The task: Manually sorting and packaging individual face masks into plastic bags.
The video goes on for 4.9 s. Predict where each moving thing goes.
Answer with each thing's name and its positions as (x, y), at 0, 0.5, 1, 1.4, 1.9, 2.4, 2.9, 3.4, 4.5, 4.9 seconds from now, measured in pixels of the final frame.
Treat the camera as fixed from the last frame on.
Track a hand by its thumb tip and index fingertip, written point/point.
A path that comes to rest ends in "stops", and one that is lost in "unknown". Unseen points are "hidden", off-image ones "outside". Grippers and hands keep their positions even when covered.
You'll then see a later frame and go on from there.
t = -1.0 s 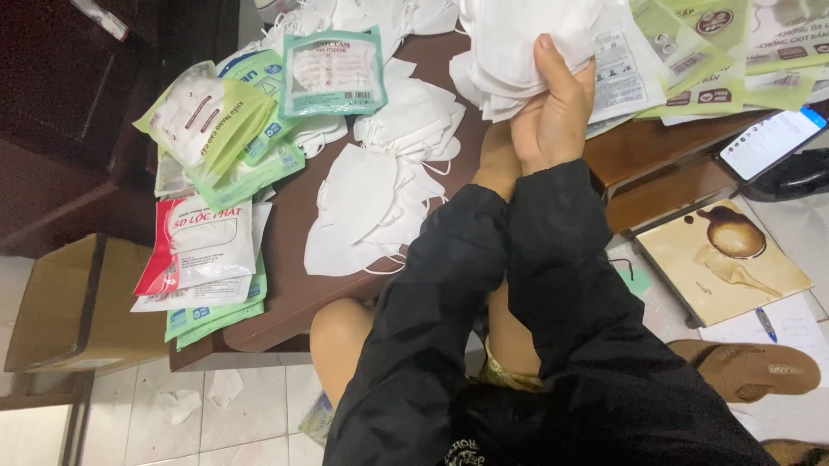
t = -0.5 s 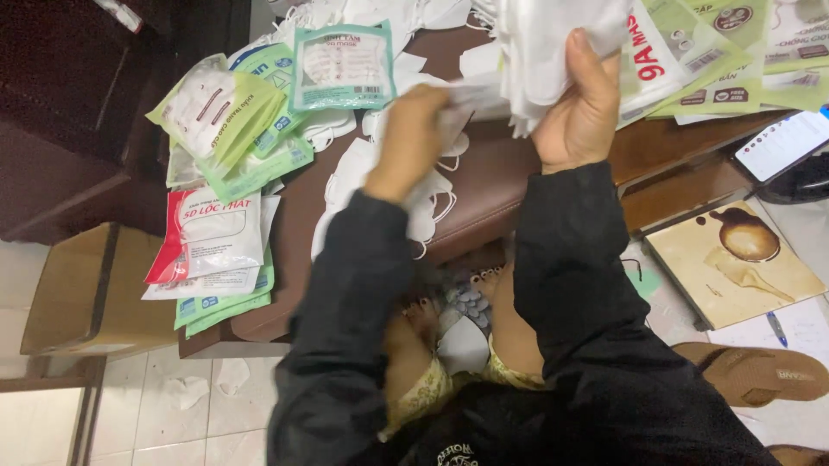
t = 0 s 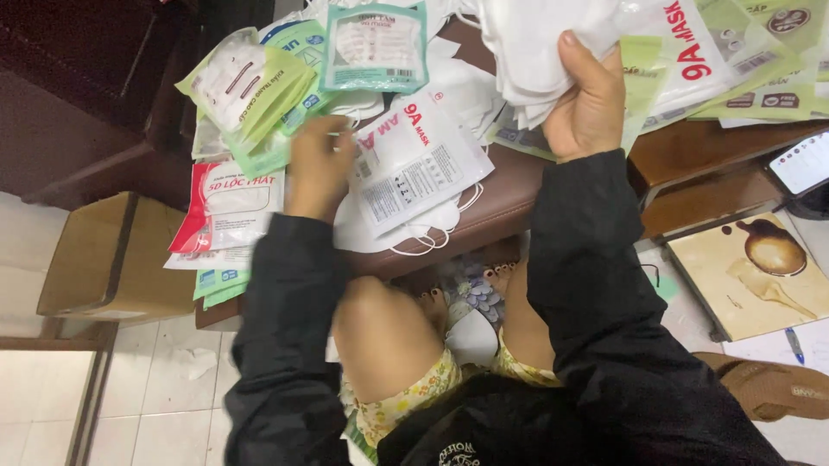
stack of white face masks: (541, 52) (501, 64) (418, 131) (427, 156) (426, 161) (428, 154) (392, 153) (419, 165) (403, 168) (404, 214)
clear 9A Mask plastic bag: (414, 158) (403, 163) (363, 169) (333, 161) (346, 146) (340, 155) (347, 141) (334, 163) (396, 171) (408, 204)
left hand: (348, 138)/(345, 123) (459, 144)/(431, 108) (419, 148)/(408, 140) (380, 149)/(373, 139) (377, 147)/(375, 131) (389, 150)/(385, 135) (380, 160)/(379, 150) (377, 155)/(383, 147) (445, 179)/(434, 159) (397, 163)/(393, 165)
right hand: (568, 49)/(584, 5) (529, 69)/(544, 41) (429, 127)/(442, 97) (448, 145)/(437, 121) (435, 150)/(429, 128) (421, 149)/(431, 121) (413, 151)/(408, 121) (427, 160)/(421, 138) (396, 164)/(397, 156) (393, 184)/(394, 187)

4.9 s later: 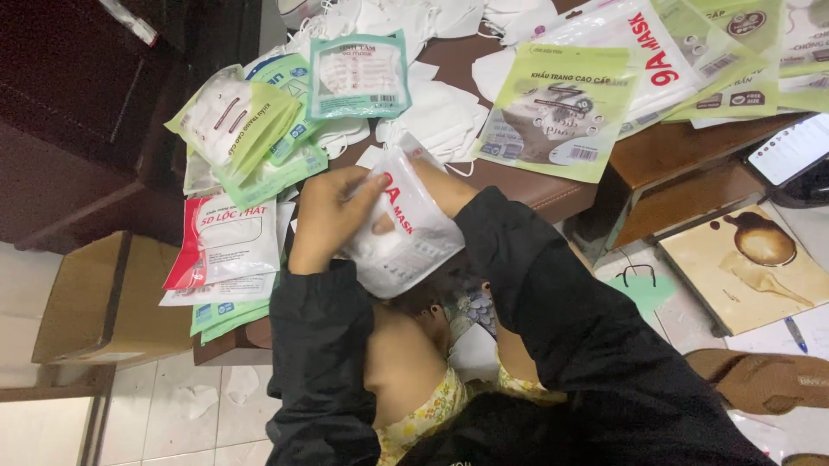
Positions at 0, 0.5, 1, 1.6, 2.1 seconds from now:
stack of white face masks: (395, 233) (386, 170) (402, 148) (395, 142) (389, 182)
clear 9A Mask plastic bag: (399, 223) (396, 159) (416, 137) (410, 132) (393, 172)
left hand: (384, 183)/(381, 185) (337, 146)/(345, 142) (325, 152)/(331, 151) (327, 157)/(335, 140) (345, 164)/(342, 160)
right hand: (383, 203)/(384, 207) (428, 116)/(431, 96) (464, 79)/(470, 73) (472, 76)/(476, 75) (425, 120)/(429, 91)

